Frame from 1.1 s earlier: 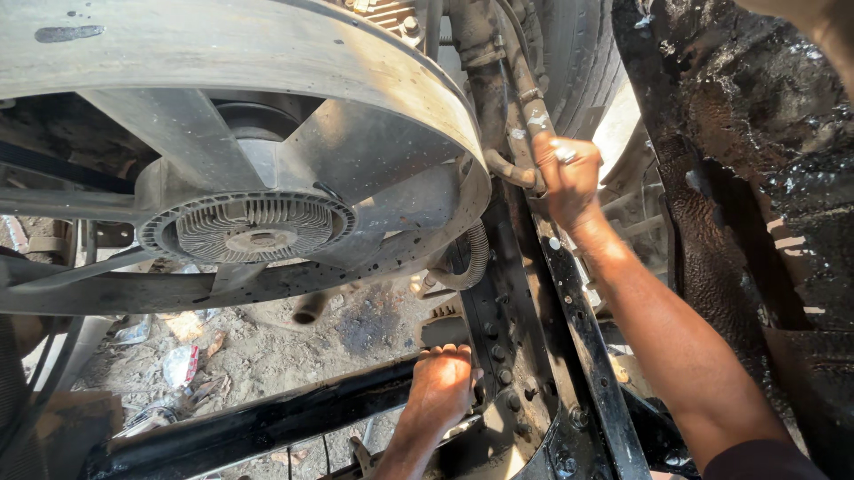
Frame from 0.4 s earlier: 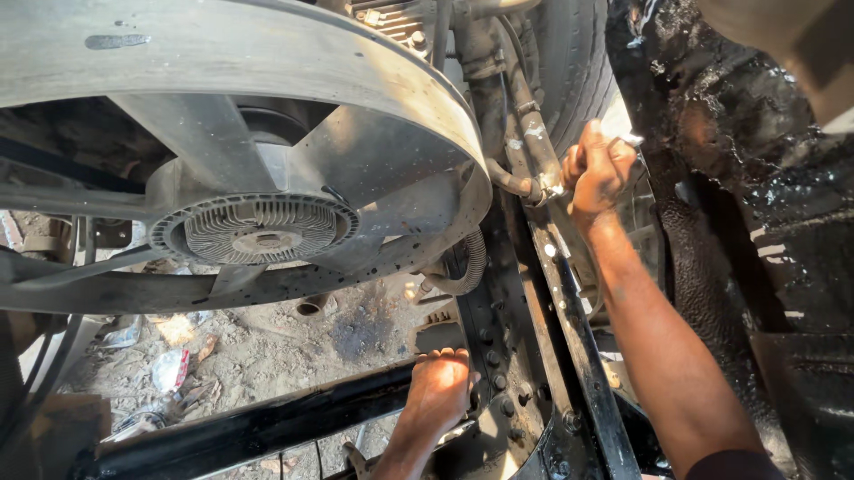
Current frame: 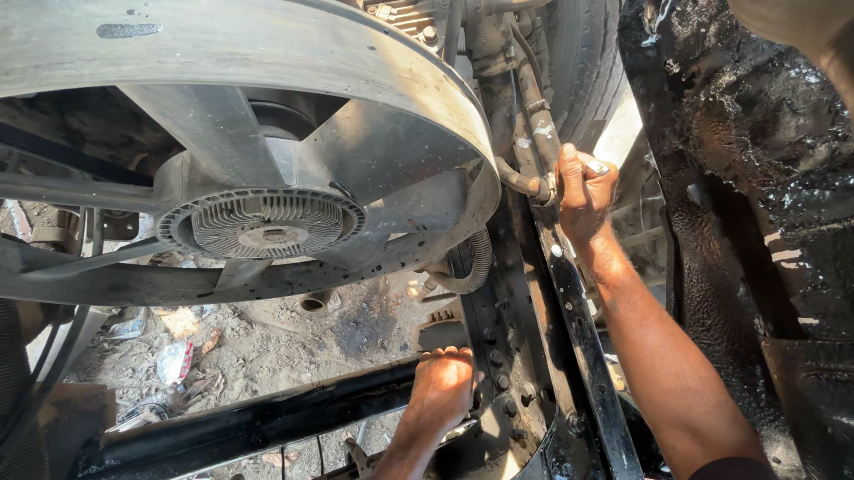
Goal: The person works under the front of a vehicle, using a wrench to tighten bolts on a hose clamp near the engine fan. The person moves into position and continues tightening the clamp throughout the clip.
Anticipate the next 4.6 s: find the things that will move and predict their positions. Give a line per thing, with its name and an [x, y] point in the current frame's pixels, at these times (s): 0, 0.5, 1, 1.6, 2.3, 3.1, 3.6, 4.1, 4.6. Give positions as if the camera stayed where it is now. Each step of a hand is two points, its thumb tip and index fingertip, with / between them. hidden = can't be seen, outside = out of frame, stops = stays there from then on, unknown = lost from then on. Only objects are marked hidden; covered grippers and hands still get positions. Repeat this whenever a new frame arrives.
silver metal wrench: [582, 175] [597, 172] [613, 172] [591, 168] [605, 172] [530, 156] [536, 166] hidden hidden
right hand: [569, 148]/[563, 189] [595, 136]/[584, 182] [615, 131]/[603, 178] [582, 135]/[574, 180] [615, 121]/[609, 165] [526, 151]/[513, 167] [551, 143]/[531, 153] [514, 169]/[513, 181] [553, 175]/[542, 184]

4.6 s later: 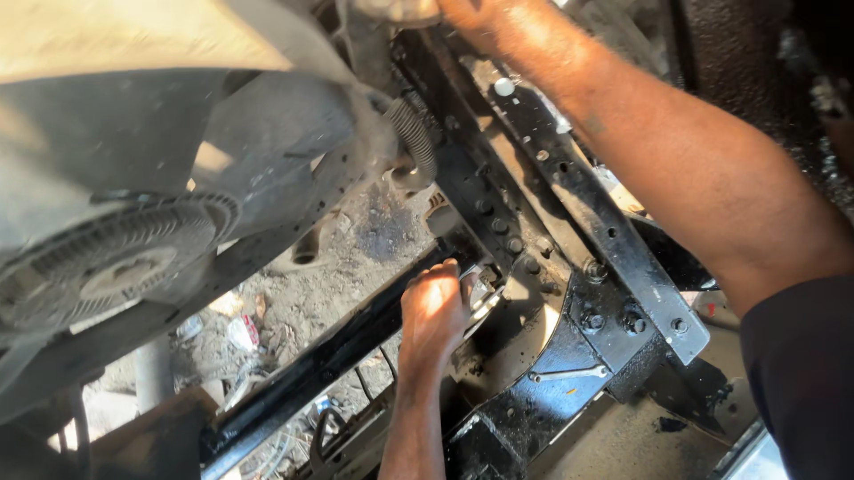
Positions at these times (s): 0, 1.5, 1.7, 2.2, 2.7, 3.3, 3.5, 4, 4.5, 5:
silver metal wrench: hidden hidden hidden outside outside outside outside [389, 57] [389, 29] outside
left hand: [476, 272]/[457, 281] [483, 285]/[461, 290] [481, 285]/[459, 291] [481, 282]/[460, 297] [479, 281]/[458, 289] [480, 281]/[458, 291] [480, 279]/[457, 290] [479, 279]/[457, 284] [479, 278]/[460, 292] [479, 265]/[454, 263]
right hand: outside/[438, 8] outside outside outside outside outside outside/[443, 9] [362, 53]/[374, 31] outside/[399, 37] outside/[406, 17]

